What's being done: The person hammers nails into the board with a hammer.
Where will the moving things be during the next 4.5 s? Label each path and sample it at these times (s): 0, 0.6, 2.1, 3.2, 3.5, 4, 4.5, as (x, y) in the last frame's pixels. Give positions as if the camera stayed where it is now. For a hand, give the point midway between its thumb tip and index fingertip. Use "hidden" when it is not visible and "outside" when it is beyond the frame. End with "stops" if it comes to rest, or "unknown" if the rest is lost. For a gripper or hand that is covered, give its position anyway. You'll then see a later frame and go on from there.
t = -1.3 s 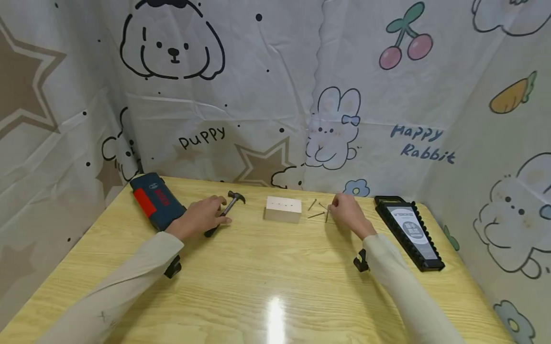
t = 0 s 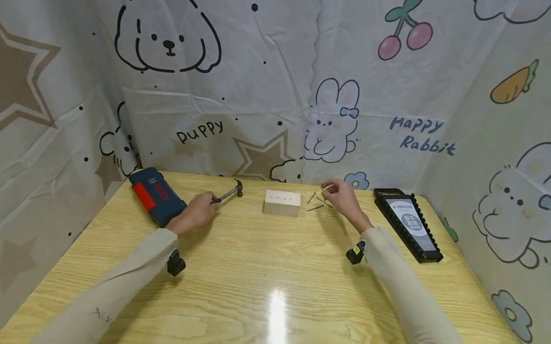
claw hammer with black grip: (225, 196) (235, 184) (245, 181) (251, 180) stops
thin metal nail: (325, 192) (301, 191) (273, 190) stops
left hand: (221, 203) (229, 194) (239, 189) stops
right hand: (321, 190) (301, 184) (272, 185) stops

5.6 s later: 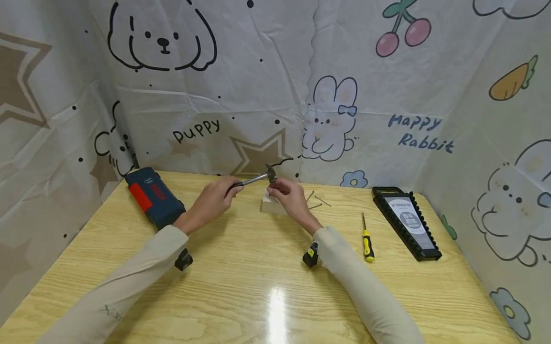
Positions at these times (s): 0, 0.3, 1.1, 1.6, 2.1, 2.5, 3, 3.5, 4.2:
claw hammer with black grip: (251, 181) (250, 180) (246, 168) (249, 181) (249, 179) (251, 180) (251, 172) (252, 182) (250, 183)

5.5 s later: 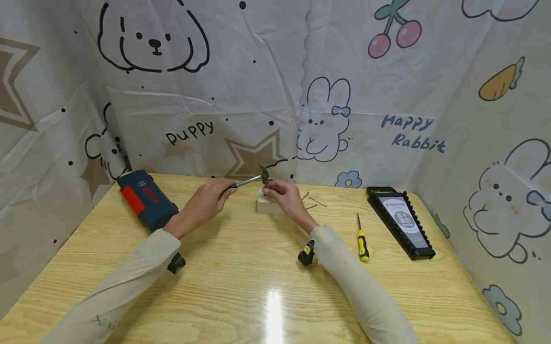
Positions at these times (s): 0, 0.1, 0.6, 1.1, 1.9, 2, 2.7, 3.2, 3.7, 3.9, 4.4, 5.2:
claw hammer with black grip: (245, 182) (245, 182) (244, 180) (242, 163) (243, 182) (242, 178) (244, 171) (246, 186) (244, 183) (244, 183) (244, 171) (245, 184)
left hand: (237, 190) (237, 190) (235, 188) (235, 177) (234, 191) (234, 189) (236, 182) (239, 194) (237, 192) (237, 191) (235, 182) (239, 191)

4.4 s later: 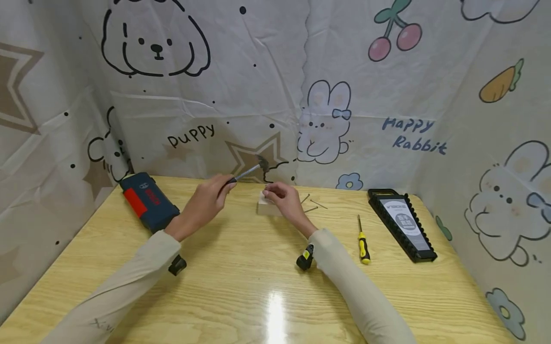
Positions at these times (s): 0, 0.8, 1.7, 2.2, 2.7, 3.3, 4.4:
claw hammer with black grip: (244, 174) (246, 186) stops
thin metal nail: (312, 209) (312, 209) (312, 209) (312, 209) (312, 209) (309, 212) (304, 194)
right hand: (264, 190) (265, 193) (274, 198) (273, 197) (297, 184) (312, 210) (302, 192)

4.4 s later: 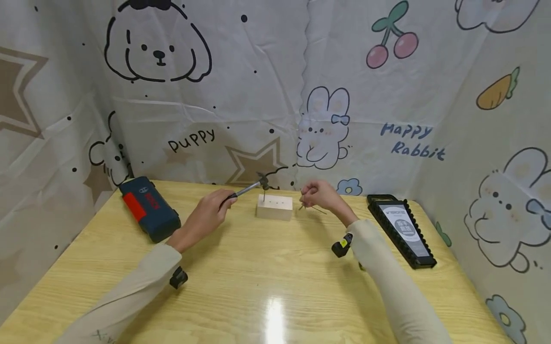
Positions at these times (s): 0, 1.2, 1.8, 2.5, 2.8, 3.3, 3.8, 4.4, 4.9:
claw hammer with black grip: (244, 190) (247, 186) (245, 185) (247, 177) (249, 186) stops
thin metal nail: (304, 198) (272, 191) stops
left hand: (238, 198) (239, 195) (239, 194) (239, 186) (241, 189) (242, 195) stops
right hand: (301, 196) (272, 187) (269, 189) stops

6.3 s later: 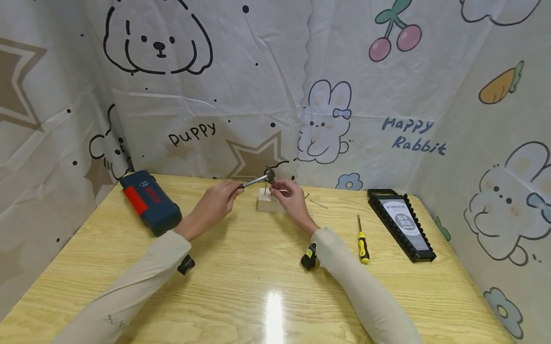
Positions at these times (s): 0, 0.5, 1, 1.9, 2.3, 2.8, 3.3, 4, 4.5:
right hand: (272, 187) (271, 186) (272, 186) (272, 187) (272, 188) (272, 190) (272, 189) (296, 186) (313, 193)

